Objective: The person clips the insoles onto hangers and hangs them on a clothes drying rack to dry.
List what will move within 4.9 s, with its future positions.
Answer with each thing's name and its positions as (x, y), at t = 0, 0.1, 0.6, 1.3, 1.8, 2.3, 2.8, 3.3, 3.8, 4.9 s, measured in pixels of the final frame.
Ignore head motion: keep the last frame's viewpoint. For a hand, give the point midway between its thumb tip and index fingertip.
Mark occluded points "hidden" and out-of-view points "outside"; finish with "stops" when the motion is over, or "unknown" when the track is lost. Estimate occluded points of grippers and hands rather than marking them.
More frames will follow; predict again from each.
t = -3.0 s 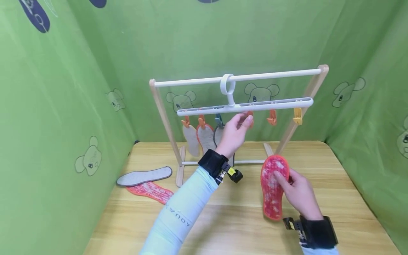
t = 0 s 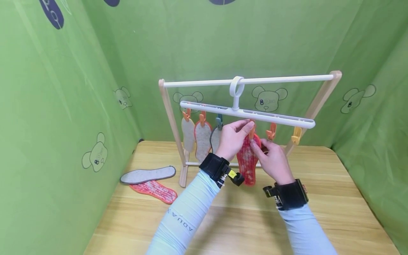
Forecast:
red patterned insole: (249, 157) (249, 156) (250, 153) (245, 148) stops
gray insole with dark trim: (148, 176) (148, 176) (148, 176) (148, 176) (148, 176) (148, 176) (148, 170) (149, 170) (147, 168) (176, 164)
left hand: (262, 122) (262, 121) (263, 121) (258, 123) (222, 150) (173, 173) (140, 172) (144, 176) (141, 169) (180, 151)
right hand: (261, 144) (262, 144) (271, 154) (293, 176) (291, 185) (281, 196) (280, 200) (283, 200) (290, 189) (290, 127)

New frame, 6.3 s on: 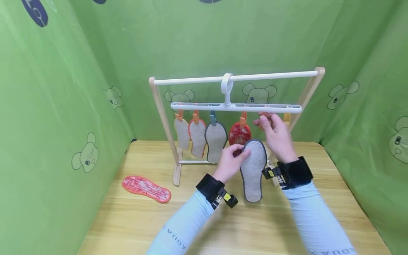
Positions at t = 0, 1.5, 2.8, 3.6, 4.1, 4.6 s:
gray insole with dark trim: (253, 170) (255, 160) (256, 159) (258, 156) stops
left hand: (258, 150) (264, 139) (266, 136) (262, 145) (263, 149) (263, 153)
right hand: (269, 115) (267, 115) (267, 116) (266, 122) (271, 130) (278, 141)

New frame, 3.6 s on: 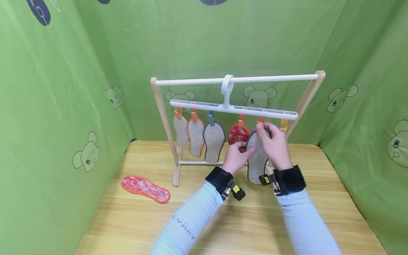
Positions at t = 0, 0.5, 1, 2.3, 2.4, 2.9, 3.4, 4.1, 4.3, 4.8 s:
gray insole with dark trim: (258, 157) (260, 157) (258, 160) (263, 144) stops
red patterned insole: (146, 188) (146, 188) (146, 188) (146, 188) (146, 188) (146, 188) (147, 185) (149, 185) (156, 182) (177, 171)
left hand: (262, 147) (263, 150) (262, 154) (170, 179) (161, 182) (140, 188) (137, 182) (145, 176) (153, 171) (179, 161)
right hand: (266, 124) (271, 131) (278, 143) (293, 185) (294, 186) (291, 190) (291, 191) (293, 189) (297, 181) (306, 151)

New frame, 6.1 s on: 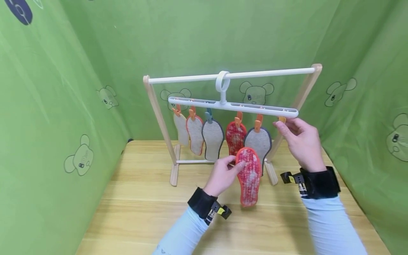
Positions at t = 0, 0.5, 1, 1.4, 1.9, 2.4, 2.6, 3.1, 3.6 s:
red patterned insole: (249, 176) (267, 170) (275, 164) (276, 162) (278, 159) (279, 157) (280, 157) (279, 153) hidden
left hand: (254, 162) (272, 155) (280, 149) (282, 147) (284, 144) (286, 141) (286, 141) (283, 141) unknown

